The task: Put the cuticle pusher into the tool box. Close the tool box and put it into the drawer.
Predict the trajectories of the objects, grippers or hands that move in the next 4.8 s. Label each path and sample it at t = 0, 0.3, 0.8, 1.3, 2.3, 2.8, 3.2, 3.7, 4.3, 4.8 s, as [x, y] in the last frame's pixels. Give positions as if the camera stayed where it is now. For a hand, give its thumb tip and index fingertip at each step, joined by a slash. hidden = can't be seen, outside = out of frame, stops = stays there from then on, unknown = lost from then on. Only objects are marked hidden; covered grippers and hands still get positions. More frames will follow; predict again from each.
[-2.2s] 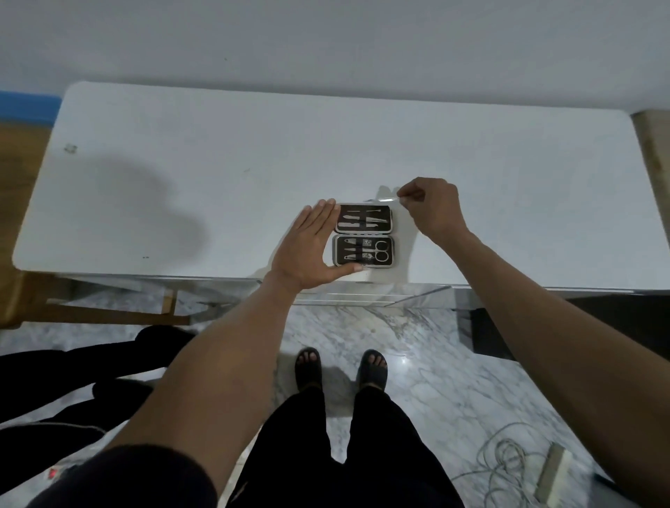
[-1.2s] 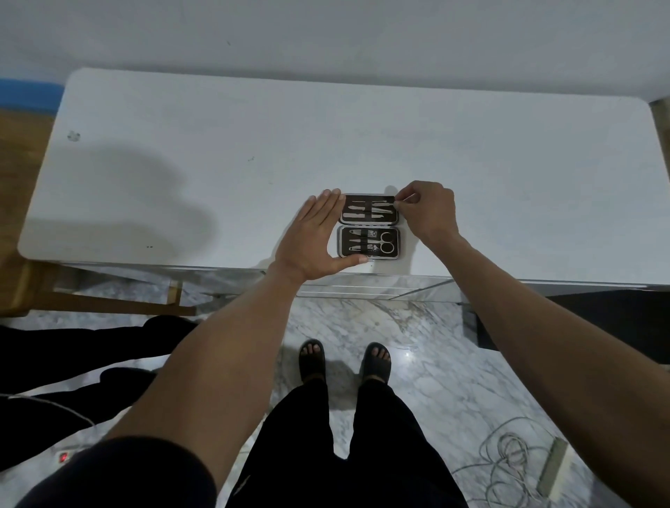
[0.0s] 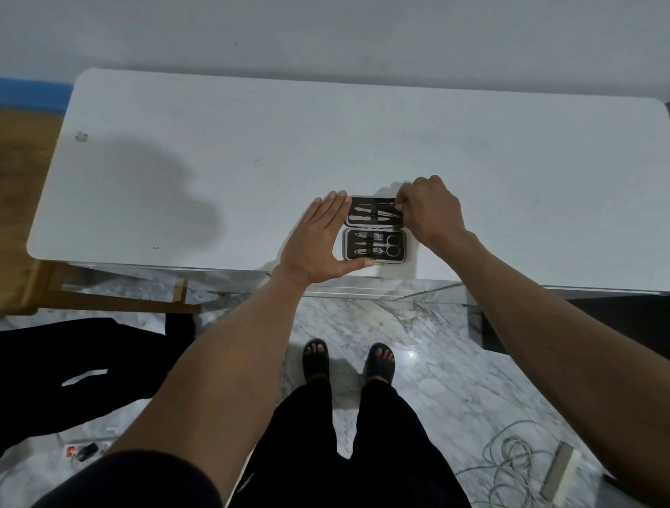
left hand: [370, 258]/[343, 196] [372, 257]/[343, 196] [370, 258]/[343, 196] [371, 258]/[342, 195] [370, 257]/[341, 193] [370, 256]/[340, 194] [367, 249]/[344, 195] [366, 246]/[343, 201] [363, 243]/[343, 201] [362, 240]/[353, 205]
right hand: [407, 201]/[402, 204] [412, 203]/[404, 206] [407, 204]/[396, 208] [391, 208]/[386, 208] [394, 208]/[402, 199] [402, 213]/[405, 198] [415, 206]/[417, 201] [414, 232]/[412, 227] [408, 251]/[403, 237] [386, 244]/[393, 225]

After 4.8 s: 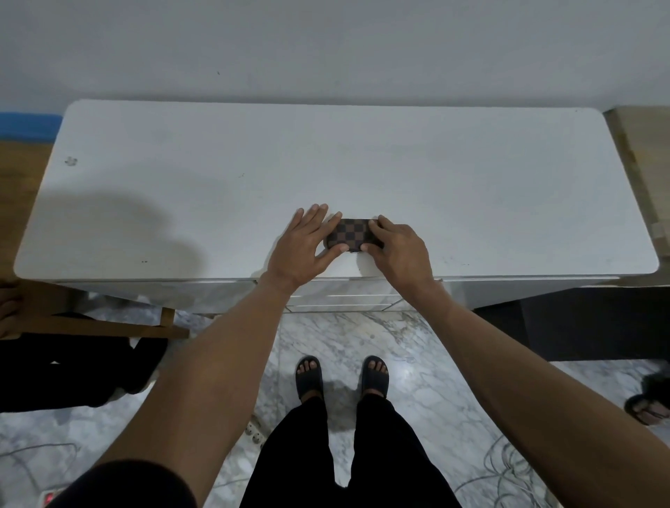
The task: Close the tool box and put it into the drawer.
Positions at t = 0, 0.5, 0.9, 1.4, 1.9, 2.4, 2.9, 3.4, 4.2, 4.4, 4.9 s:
brown checkered manicure tool box: [354, 235] [356, 234] [356, 234] [356, 234] [356, 234] [356, 234] [356, 234] [352, 234] [366, 277] [363, 306] [351, 302]
white cabinet drawer: [350, 288] [350, 288] [350, 288] [350, 291] [351, 312] [352, 345] stops
left hand: [343, 242]/[333, 211] [329, 277]/[314, 243] [320, 325]/[300, 293] [320, 310]/[299, 278] [323, 341]/[299, 304] [324, 395]/[300, 356] [307, 321]/[277, 286] [312, 250]/[278, 212] [310, 252]/[275, 213] stops
right hand: [366, 244]/[371, 227] [374, 265]/[388, 235] [387, 321]/[397, 294] [384, 311]/[406, 275] [385, 341]/[409, 302] [392, 393]/[415, 353] [388, 318]/[403, 295] [343, 255]/[361, 214] [358, 301]/[373, 266] [355, 330]/[368, 295] [347, 321]/[356, 291]

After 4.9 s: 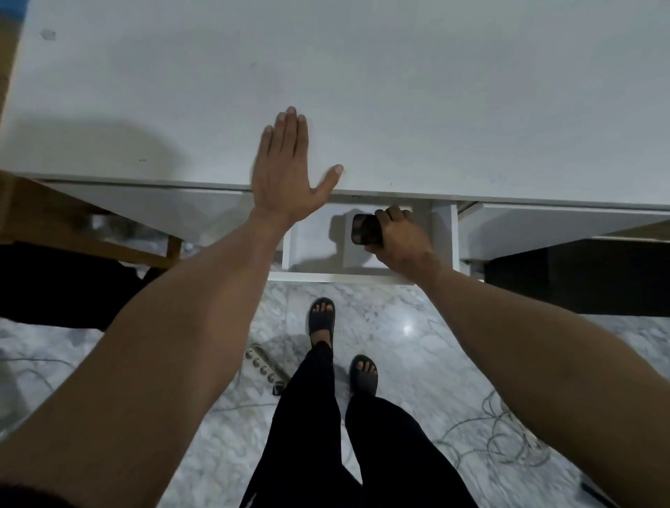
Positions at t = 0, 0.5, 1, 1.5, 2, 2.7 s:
white cabinet drawer: [366, 274] [366, 274] [366, 274] [366, 274] [371, 273] [371, 222]
left hand: [334, 161]/[293, 117] [331, 162]/[291, 116] [333, 165]/[294, 118] [347, 266]/[308, 214] [352, 312]/[315, 264] [348, 243]/[317, 198]
right hand: [368, 249]/[379, 217] [369, 244]/[372, 213] [380, 229]/[389, 201] [419, 282]/[443, 241] [413, 317]/[438, 274] [406, 244]/[439, 204]

